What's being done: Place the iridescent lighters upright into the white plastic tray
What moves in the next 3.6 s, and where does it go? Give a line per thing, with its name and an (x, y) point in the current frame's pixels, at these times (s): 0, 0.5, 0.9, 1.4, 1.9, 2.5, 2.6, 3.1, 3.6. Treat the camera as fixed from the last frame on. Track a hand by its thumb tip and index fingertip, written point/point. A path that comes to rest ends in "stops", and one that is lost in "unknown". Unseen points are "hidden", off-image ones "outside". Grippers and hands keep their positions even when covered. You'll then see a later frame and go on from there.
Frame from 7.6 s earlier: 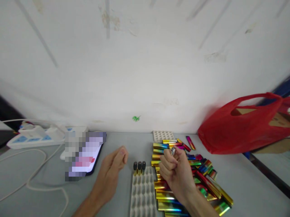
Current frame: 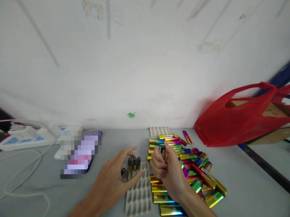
gold iridescent lighter with black top: (162, 151) (152, 156) (144, 159) (142, 162) stops
gold iridescent lighter with black top: (123, 172) (122, 170) (122, 169) (116, 164) (123, 171) (133, 179) (143, 169) (158, 157) (161, 153)
left hand: (139, 170)/(137, 149) (139, 168)/(139, 153) (137, 169)/(138, 152) (130, 166)/(129, 143) unknown
right hand: (165, 141)/(162, 162) (150, 151)/(146, 154) (144, 157)/(140, 157) (142, 161)/(138, 161) (130, 190)/(130, 169) (141, 176)/(136, 173) (154, 157)/(146, 162) (156, 144)/(147, 146) (163, 139)/(158, 159)

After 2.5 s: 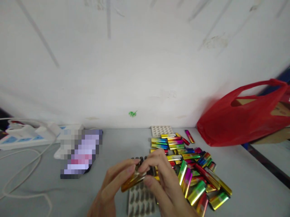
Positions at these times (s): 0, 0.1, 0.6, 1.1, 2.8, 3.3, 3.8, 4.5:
gold iridescent lighter with black top: (136, 180) (146, 169) (163, 158) (166, 152) (167, 153) (158, 156) (150, 161) (148, 158)
left hand: (129, 201)/(131, 170) (130, 196)/(127, 165) (139, 167)/(138, 149) (140, 169)/(142, 161) stops
right hand: (145, 177)/(139, 174) (158, 157)/(149, 162) (160, 143)/(150, 145) (167, 139)/(161, 158) (164, 145)/(168, 163) (161, 145)/(152, 153) (150, 154)/(147, 161) (162, 152)/(156, 153)

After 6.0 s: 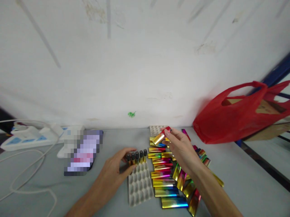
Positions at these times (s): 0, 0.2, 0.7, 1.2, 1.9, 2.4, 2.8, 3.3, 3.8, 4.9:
red and gold iridescent lighter: (161, 136) (162, 145) (160, 148) (162, 156) (164, 154) (164, 153) (167, 151) (149, 161) (136, 168) (130, 164)
left hand: (134, 164)/(136, 152) (134, 163)/(136, 152) (134, 162)/(135, 149) (134, 162)/(133, 147) (134, 161)/(132, 144) (135, 173)/(126, 139) (133, 170)/(129, 141) (134, 168)/(129, 142) (133, 171)/(130, 144) (136, 169)/(134, 149)
right hand: (166, 130)/(161, 131) (163, 134)/(157, 139) (162, 138)/(156, 151) (160, 145)/(163, 166) (165, 142)/(165, 163) (166, 141)/(165, 162) (166, 143)/(168, 160) (147, 161)/(143, 162) (136, 173)/(133, 166) (145, 167)/(139, 154)

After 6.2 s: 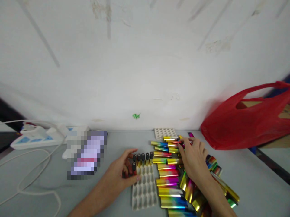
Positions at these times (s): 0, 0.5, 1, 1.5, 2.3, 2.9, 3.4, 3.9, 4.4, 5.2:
red and gold iridescent lighter: (177, 145) (177, 142) (162, 161) (169, 159) (164, 161) (149, 170) (143, 173) (139, 171) (139, 167) (139, 167)
right hand: (181, 144)/(181, 141) (185, 134)/(179, 135) (163, 148)/(153, 160) (167, 151)/(171, 171) (165, 150)/(162, 169) (150, 172)/(145, 173) (142, 180)/(138, 171) (142, 179)/(139, 166) (157, 163)/(152, 158) (161, 160)/(159, 157)

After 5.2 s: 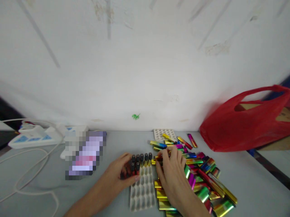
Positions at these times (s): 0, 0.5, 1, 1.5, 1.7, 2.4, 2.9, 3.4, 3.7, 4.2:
red and gold iridescent lighter: (161, 159) (166, 151) (164, 158) (166, 161) (169, 163) (166, 165) (165, 165) (151, 170) (146, 171) (142, 169)
right hand: (160, 161)/(158, 158) (165, 148)/(167, 152) (163, 153)/(156, 151) (167, 149)/(164, 171) (167, 153)/(171, 176) (167, 153)/(168, 176) (165, 153)/(162, 174) (148, 174)/(144, 175) (142, 178)/(140, 170) (146, 174)/(143, 162)

